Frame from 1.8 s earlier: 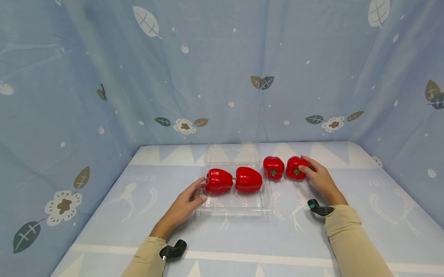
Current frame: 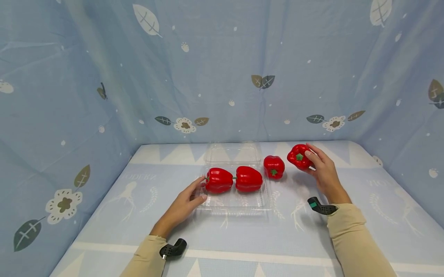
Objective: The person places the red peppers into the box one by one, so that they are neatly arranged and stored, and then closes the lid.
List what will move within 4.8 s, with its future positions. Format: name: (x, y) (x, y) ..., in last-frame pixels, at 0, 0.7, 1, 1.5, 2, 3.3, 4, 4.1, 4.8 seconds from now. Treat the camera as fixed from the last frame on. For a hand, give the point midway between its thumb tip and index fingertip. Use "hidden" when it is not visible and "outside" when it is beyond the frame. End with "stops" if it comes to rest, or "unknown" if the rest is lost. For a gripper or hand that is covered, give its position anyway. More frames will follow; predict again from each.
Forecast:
red bell pepper: (300, 157) (291, 157) (288, 157) (278, 162) (272, 162) (241, 174) (222, 189) (222, 192) (219, 195)
right hand: (305, 146) (294, 147) (289, 148) (279, 156) (270, 152) (238, 172) (219, 191) (218, 192) (217, 195)

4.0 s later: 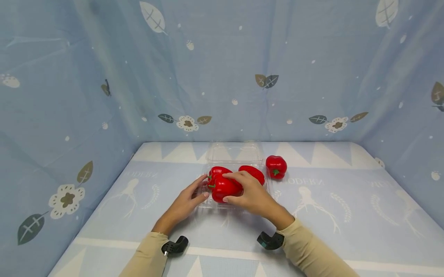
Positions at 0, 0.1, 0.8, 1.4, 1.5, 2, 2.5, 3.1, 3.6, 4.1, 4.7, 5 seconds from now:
right hand: (221, 189) (220, 190) (220, 193) (219, 193) (220, 193) (221, 192) (223, 192) (249, 171) (280, 158) (282, 160) stops

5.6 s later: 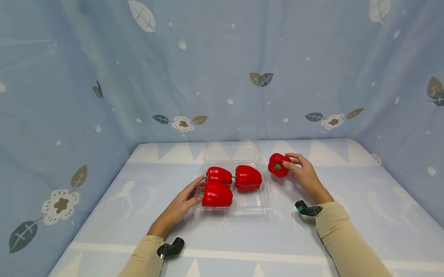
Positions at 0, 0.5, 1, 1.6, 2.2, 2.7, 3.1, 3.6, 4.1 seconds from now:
red bell pepper: (279, 165) (279, 166) (279, 166) (278, 164) (275, 165) (269, 168) (260, 177) (250, 187) (250, 193)
right hand: (284, 158) (286, 161) (283, 158) (283, 156) (276, 161) (269, 165) (258, 173) (246, 187) (243, 194)

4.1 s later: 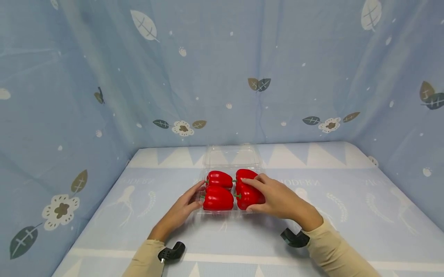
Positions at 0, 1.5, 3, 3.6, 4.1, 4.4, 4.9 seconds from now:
clear plastic box with hinged lid: (234, 182) (234, 182) (234, 179) (234, 175) (235, 171) stops
right hand: (243, 196) (248, 196) (258, 158) (258, 155) (259, 150) stops

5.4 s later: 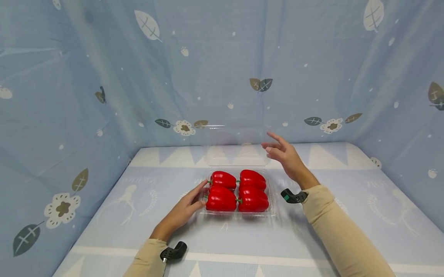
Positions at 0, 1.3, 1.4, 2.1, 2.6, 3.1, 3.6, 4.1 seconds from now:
clear plastic box with hinged lid: (237, 173) (236, 184) (236, 185) stops
right hand: (266, 140) (269, 163) (268, 167) (267, 189) (266, 194) (266, 194) (269, 195) (272, 194)

